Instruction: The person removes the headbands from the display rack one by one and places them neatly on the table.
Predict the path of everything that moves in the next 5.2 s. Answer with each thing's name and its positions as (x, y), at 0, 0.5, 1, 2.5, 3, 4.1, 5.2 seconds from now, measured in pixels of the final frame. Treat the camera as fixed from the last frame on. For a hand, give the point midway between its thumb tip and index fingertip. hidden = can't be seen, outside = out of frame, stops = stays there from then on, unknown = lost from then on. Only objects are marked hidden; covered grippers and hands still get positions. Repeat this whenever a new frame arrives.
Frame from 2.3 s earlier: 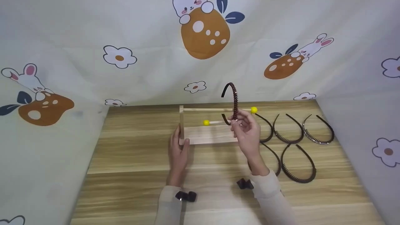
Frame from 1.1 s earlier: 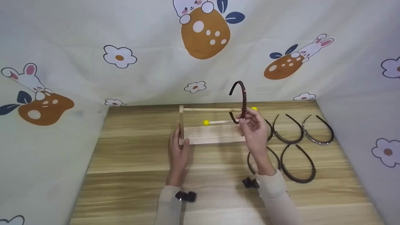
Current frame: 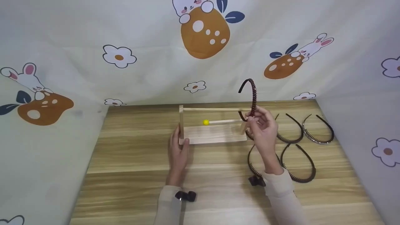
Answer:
reddish-brown toothed headband: (254, 98) (261, 98) (265, 98) (286, 107) (292, 112) (282, 138) (297, 149)
right hand: (248, 115) (253, 114) (258, 113) (280, 124) (287, 128) (287, 143) (304, 154)

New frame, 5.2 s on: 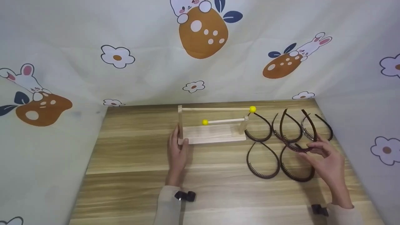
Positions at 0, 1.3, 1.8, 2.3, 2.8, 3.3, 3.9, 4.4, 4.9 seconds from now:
reddish-brown toothed headband: (296, 148) (312, 162) (324, 165) (330, 167) (329, 169) (328, 172) (332, 177) (334, 179) (333, 181)
right hand: (303, 153) (321, 166) (332, 170) (337, 172) (336, 173) (337, 175) (341, 180) (342, 182) (340, 185)

